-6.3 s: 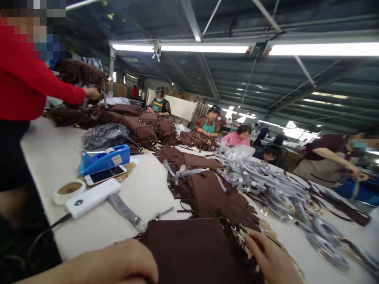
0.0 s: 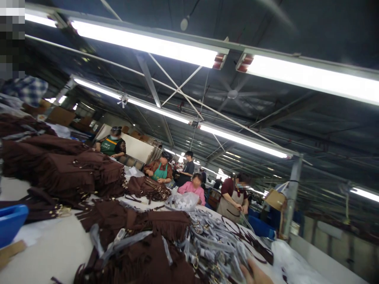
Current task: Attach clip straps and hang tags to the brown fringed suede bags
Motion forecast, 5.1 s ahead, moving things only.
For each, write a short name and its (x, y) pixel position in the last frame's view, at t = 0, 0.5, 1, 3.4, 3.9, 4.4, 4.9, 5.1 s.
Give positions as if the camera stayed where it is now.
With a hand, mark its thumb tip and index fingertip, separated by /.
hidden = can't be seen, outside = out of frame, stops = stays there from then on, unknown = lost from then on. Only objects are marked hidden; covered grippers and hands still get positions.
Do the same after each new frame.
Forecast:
brown fringed suede bag: (139, 276) (139, 276) (139, 276) (139, 276) (139, 276) outside outside outside

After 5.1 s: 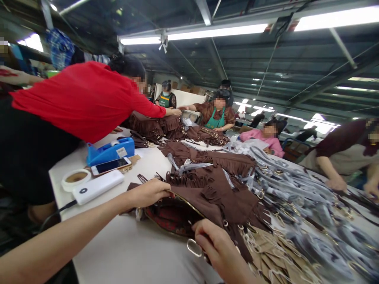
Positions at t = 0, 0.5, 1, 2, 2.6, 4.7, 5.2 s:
brown fringed suede bag: (181, 210) (182, 208) (180, 212) (174, 204) (174, 205) (192, 181) (192, 181)
coiled plastic-wrapped strap with gold clips: (204, 254) hidden hidden (168, 238) (168, 238) hidden hidden
left hand: (172, 196)/(173, 201) (164, 195)/(173, 191) (156, 203)/(159, 209) (146, 209)/(160, 204) (151, 210)/(159, 206) unknown
right hand: (197, 236)/(197, 246) (185, 229)/(179, 235) (168, 234)/(159, 232) (158, 207)/(163, 215) (163, 222)/(167, 228) unknown

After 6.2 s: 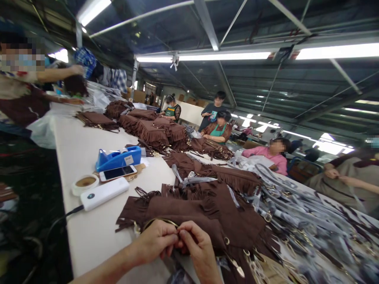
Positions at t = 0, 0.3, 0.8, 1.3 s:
left hand: (179, 240)/(176, 251) (174, 236)/(174, 231) (175, 232)/(169, 246) (172, 233)/(168, 246)
right hand: (180, 231)/(178, 238) (186, 226)/(181, 231) (181, 231)/(176, 237) (177, 234)/(172, 242)

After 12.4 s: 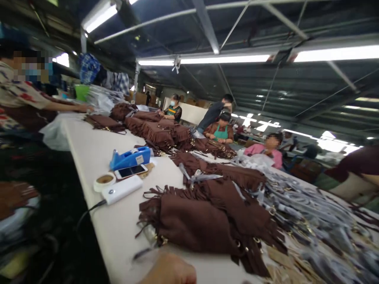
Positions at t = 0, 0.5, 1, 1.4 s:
left hand: outside (157, 243)/(156, 257) (150, 212)/(155, 220) (150, 224)/(160, 226)

